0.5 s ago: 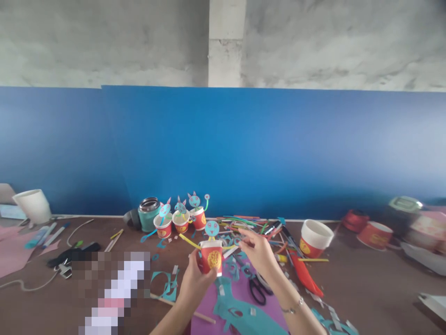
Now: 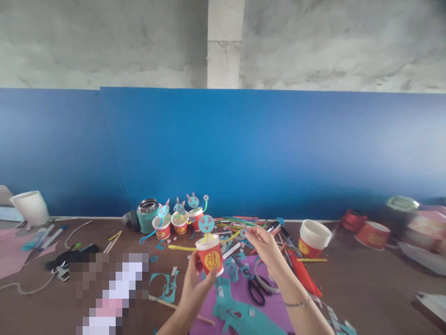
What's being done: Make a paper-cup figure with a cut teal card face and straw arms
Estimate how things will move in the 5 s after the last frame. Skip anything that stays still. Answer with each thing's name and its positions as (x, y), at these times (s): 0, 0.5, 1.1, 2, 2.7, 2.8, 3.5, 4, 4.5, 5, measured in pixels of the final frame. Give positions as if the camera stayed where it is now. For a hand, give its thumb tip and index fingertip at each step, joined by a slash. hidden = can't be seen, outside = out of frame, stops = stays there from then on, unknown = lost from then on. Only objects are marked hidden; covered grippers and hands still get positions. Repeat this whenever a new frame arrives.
red paper-cup figure with teal face and yellow straw arms: (210, 255) (211, 255) (214, 258) (215, 259) (215, 259) (214, 259) (215, 258) (216, 260) (219, 263) (221, 265)
small round teal paw cutout: (242, 234) (242, 234) (246, 237) hidden hidden hidden (229, 228) (234, 230) (235, 236) (237, 238)
left hand: (214, 266)/(204, 249) (216, 266)/(206, 250) (218, 270)/(210, 252) (219, 272)/(211, 254) (217, 273)/(209, 254) (218, 272)/(210, 253) (221, 274)/(212, 251) (217, 275)/(212, 255) (218, 281)/(217, 261) (219, 284)/(219, 260)
right hand: (246, 232)/(246, 235) (244, 232)/(246, 237) (248, 236)/(252, 240) (248, 237)/(255, 233) (246, 233)/(244, 224) (246, 231)/(246, 215) (233, 236)/(231, 251) (234, 234)/(235, 247) (233, 236)/(236, 247) (235, 236)/(232, 238)

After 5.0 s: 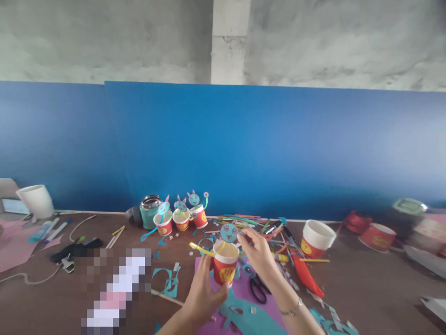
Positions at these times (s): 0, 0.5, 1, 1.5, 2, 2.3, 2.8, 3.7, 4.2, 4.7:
red paper-cup figure with teal face and yellow straw arms: (224, 263) (218, 253) (221, 256) (208, 250) stops
yellow glue stick: (281, 258) (281, 258) (281, 258) (281, 258) (281, 258) (281, 258) (266, 257) (240, 255) (237, 252) (234, 253)
small round teal paw cutout: (240, 236) (227, 223) (230, 235) hidden hidden hidden hidden hidden hidden hidden
left hand: (221, 281)/(222, 258) (222, 266)/(212, 248) (217, 266)/(209, 268) (212, 262)/(211, 267) (218, 271)/(222, 269) (220, 274)/(225, 275) (237, 274)/(245, 277) (228, 258)/(235, 253) (223, 250)/(227, 245) (223, 249)/(226, 247)
right hand: (238, 234)/(234, 236) (225, 269)/(220, 252) (241, 282)/(239, 291) (237, 312)/(226, 303) (232, 279)/(225, 282) (237, 271)/(231, 276) (272, 255)/(270, 257) (241, 259)/(239, 259) (241, 255)/(238, 255) (235, 254)/(228, 251)

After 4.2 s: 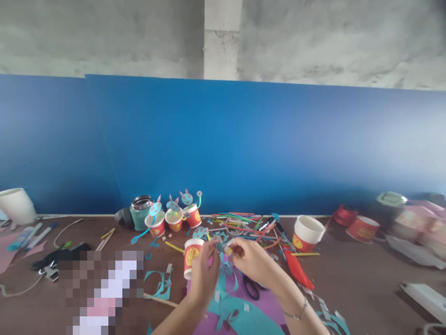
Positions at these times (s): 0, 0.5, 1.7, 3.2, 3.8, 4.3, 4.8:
white tape roll: (266, 270) (266, 270) (266, 270) hidden hidden (250, 279) (248, 281)
left hand: (217, 249)/(220, 243) (216, 249)/(220, 246) (215, 248)/(219, 244) (225, 256)/(230, 256) (218, 251)/(223, 256) (220, 248)/(225, 250) (224, 255)/(227, 246)
right hand: (234, 253)/(231, 254) (229, 253)/(221, 249) (224, 248)/(224, 249) unknown

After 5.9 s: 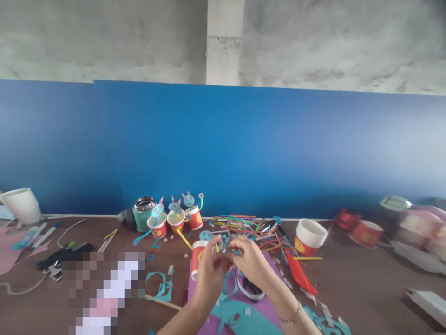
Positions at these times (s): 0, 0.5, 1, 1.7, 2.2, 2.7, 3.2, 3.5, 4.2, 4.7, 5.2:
red paper-cup figure with teal face and yellow straw arms: (199, 255) (199, 255) (199, 255) (199, 255) (199, 255) (199, 255) (202, 265) (204, 288) (205, 297) (201, 299) (209, 297)
small round teal paw cutout: (227, 253) hidden hidden hidden hidden (222, 255) (216, 250) (213, 248) (206, 242) hidden hidden
left hand: (230, 257)/(221, 238) (229, 252)/(229, 257) (220, 254)/(223, 260) (220, 259)/(227, 264) (220, 256)/(224, 260) (217, 255)/(218, 251) (189, 236)/(189, 239) (203, 244)/(203, 246) (206, 249)/(208, 246) (202, 240)/(202, 249) (209, 247)/(205, 253)
right hand: (231, 252)/(227, 251) (227, 245)/(230, 254) (230, 249)/(227, 256) (233, 254)/(230, 266) (238, 250)/(238, 261) (231, 248)/(231, 256) (225, 249)/(225, 250) (214, 241)/(215, 241) (209, 243)/(210, 246) (214, 261)/(218, 271) (220, 275)/(218, 280)

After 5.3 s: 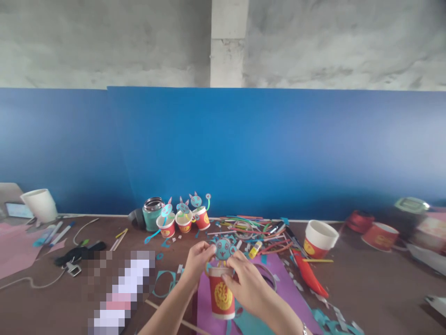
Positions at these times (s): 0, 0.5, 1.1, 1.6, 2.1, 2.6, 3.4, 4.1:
red paper-cup figure with teal face and yellow straw arms: (222, 293) (222, 284) (224, 258) stops
small round teal paw cutout: hidden (232, 245) (231, 236) (231, 230) (236, 229) (239, 229) (232, 231) (232, 233)
small round teal paw cutout: hidden hidden hidden (194, 241) (199, 233) (205, 229) (217, 231) (217, 233)
left hand: (217, 247)/(212, 255) (215, 243)/(208, 254) (207, 238)/(200, 232) (212, 241)/(210, 231) (197, 239)/(201, 236) (210, 243)/(210, 247) (213, 246)/(215, 250) (213, 245)/(217, 243)
right hand: (230, 274)/(227, 278) (231, 273)/(228, 278) (223, 268)/(230, 240) (221, 264)/(225, 248) (223, 259)/(227, 249) (225, 257)/(229, 246) (223, 266)/(226, 246) (223, 263)/(227, 246)

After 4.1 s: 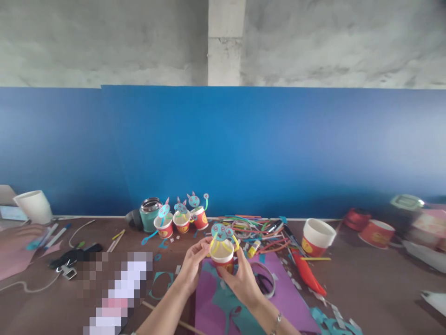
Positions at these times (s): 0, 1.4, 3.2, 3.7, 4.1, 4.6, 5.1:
red paper-cup figure with teal face and yellow straw arms: (223, 259) (221, 263) (184, 236) (180, 232) (178, 236) (174, 240) (173, 238)
small round teal paw cutout: (230, 233) (229, 234) (188, 216) (176, 214) (180, 213) (183, 215) (185, 214)
small round teal paw cutout: (215, 233) (204, 236) (174, 223) (160, 229) (163, 222) (167, 217) (166, 213)
left hand: (210, 245)/(215, 243) (205, 239)/(207, 246) (190, 234)/(176, 227) (183, 232)/(172, 227) (179, 233)/(157, 226) (182, 233)/(152, 231) (183, 235)/(154, 225)
right hand: (221, 263)/(226, 246) (220, 269)/(222, 248) (224, 262)/(224, 248) (224, 264)/(222, 252) (224, 265)/(222, 253) (224, 267)/(221, 256) (224, 266)/(221, 258)

